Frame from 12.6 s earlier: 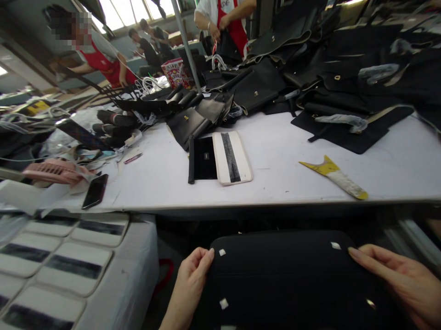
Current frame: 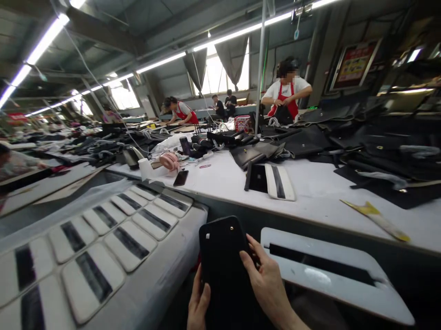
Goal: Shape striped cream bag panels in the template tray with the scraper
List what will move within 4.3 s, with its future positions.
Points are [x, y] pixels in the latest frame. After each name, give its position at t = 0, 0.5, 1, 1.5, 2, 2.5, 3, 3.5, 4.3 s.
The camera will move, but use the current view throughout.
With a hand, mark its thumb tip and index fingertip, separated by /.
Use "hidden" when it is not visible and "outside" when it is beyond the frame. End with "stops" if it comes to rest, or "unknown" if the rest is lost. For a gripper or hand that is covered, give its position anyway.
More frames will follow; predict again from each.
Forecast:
black panel with metal studs: [227, 278] [246, 275] [259, 283] [261, 288] [260, 288] [250, 276] [241, 281] [245, 303] outside
black bag with striped cream base: hidden hidden hidden hidden hidden [249, 229] [250, 233] [244, 261] [247, 270]
left hand: [205, 277]/[204, 262] [229, 260]/[221, 250] [238, 257]/[233, 255] [237, 262]/[236, 265] [232, 262]/[234, 264] [224, 233]/[236, 227] [242, 234]/[244, 231] [248, 246]/[254, 231] [245, 235]/[250, 229]
right hand: [244, 251]/[245, 235] [260, 243]/[257, 240] [270, 247]/[268, 243] [273, 255]/[272, 253] [273, 257]/[271, 253] [268, 248]/[269, 231] [255, 246]/[250, 254] [259, 305]/[247, 314] [253, 315]/[247, 324]

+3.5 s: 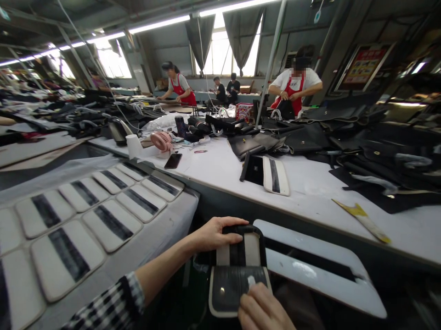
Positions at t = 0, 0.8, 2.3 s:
black panel with metal studs: [238, 298] [231, 327] [241, 279]
black bag with striped cream base: [238, 252] [240, 262] [241, 221]
left hand: [244, 237]/[251, 222] [241, 226]/[246, 219] [225, 246]/[223, 234]
right hand: [254, 302]/[239, 308] [247, 312]/[238, 320] [251, 229]/[257, 225]

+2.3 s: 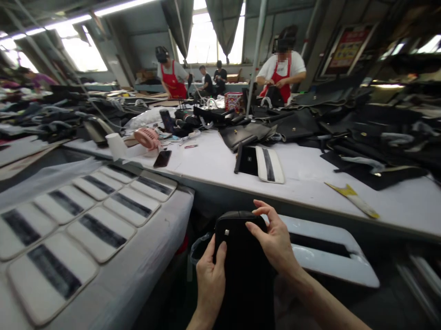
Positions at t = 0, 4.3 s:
black panel with metal studs: [245, 277] [219, 279]
right hand: [251, 223]/[257, 219] [230, 251]/[230, 238]

